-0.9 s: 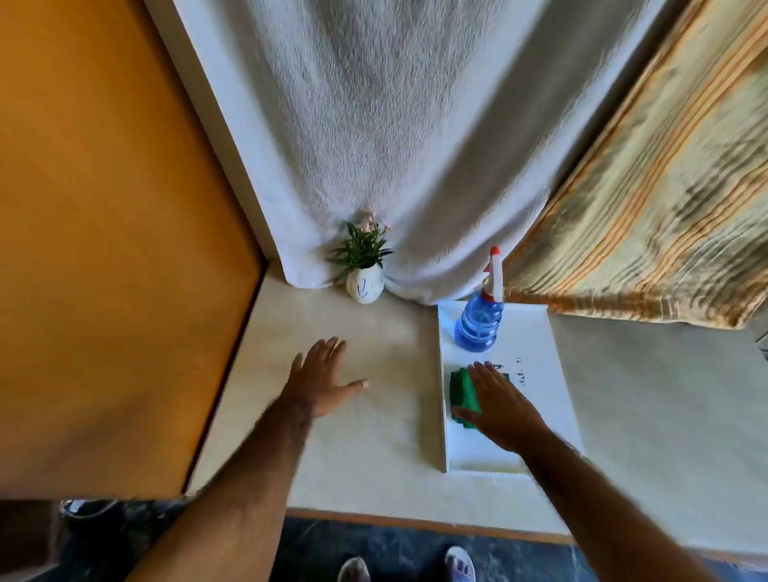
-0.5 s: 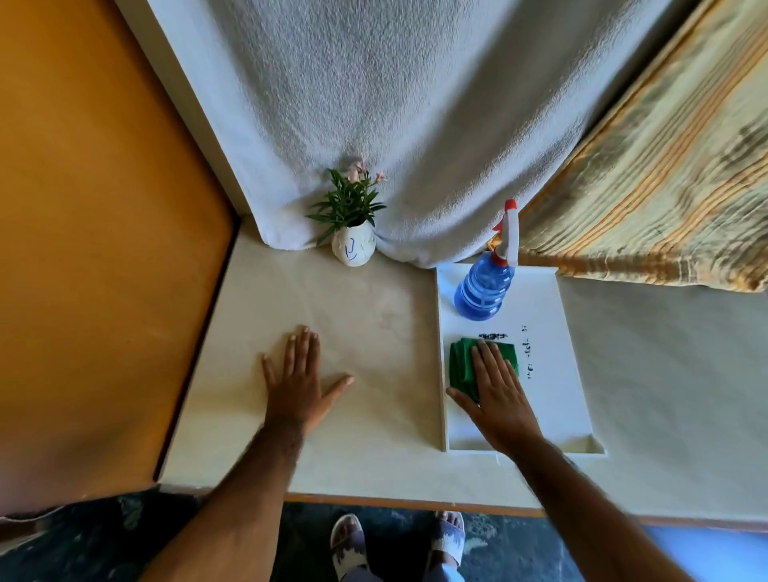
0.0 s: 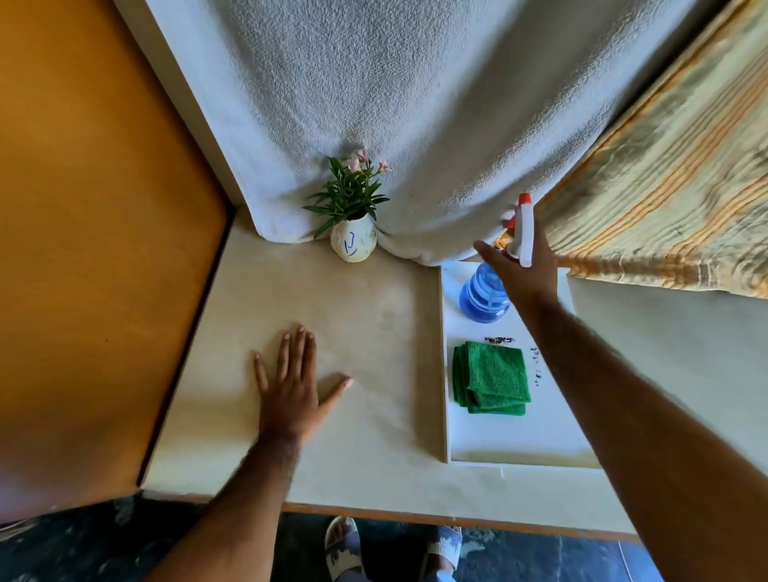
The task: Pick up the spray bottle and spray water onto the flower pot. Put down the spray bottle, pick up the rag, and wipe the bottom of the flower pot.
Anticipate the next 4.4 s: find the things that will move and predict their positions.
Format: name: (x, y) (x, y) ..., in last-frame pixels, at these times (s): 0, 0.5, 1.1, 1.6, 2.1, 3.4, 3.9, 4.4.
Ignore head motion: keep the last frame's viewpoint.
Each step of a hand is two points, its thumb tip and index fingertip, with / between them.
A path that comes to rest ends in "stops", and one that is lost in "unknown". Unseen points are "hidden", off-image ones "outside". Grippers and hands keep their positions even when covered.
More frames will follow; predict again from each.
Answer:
blue spray bottle with white and red nozzle: (493, 280) (455, 279) (393, 334) (394, 334) (398, 322) (507, 270) stops
folded green rag: (491, 378) (491, 378) (491, 378) (491, 378) (491, 378) (491, 378) (481, 375) (423, 333)
right hand: (478, 246)/(509, 214) (435, 240)/(435, 219) (345, 271)/(363, 287) (348, 277)/(364, 286) (375, 272)/(372, 269) (479, 258)/(514, 240) (478, 405)/(480, 352) (443, 351)/(431, 317)

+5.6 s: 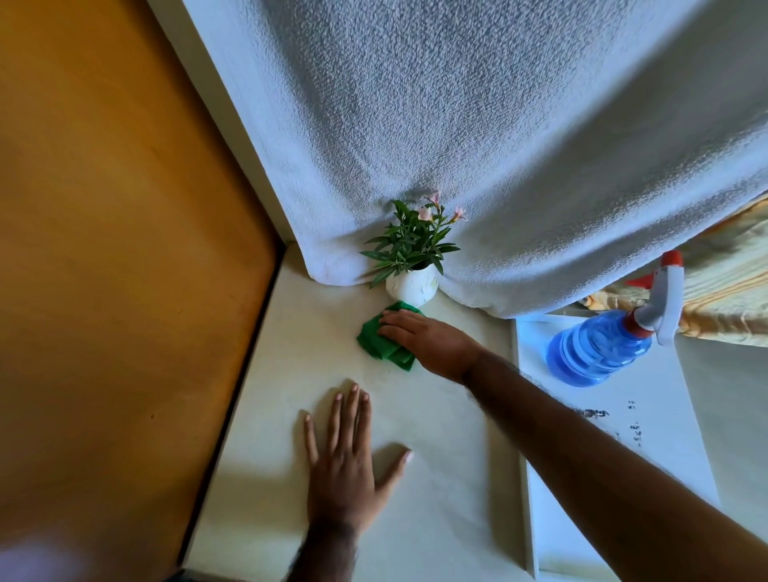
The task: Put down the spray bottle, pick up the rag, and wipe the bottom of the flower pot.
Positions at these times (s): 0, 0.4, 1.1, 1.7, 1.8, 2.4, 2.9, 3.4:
folded green rag: (389, 336) (393, 310) (394, 315) (401, 339) (398, 334) (413, 335) (440, 370) (611, 495)
right hand: (413, 338)/(385, 324) (403, 317)/(389, 308) (409, 320)/(387, 309) (418, 341)/(399, 329) (414, 339)/(392, 328) (434, 343)/(411, 322) (460, 367)/(432, 343) (612, 504)/(598, 449)

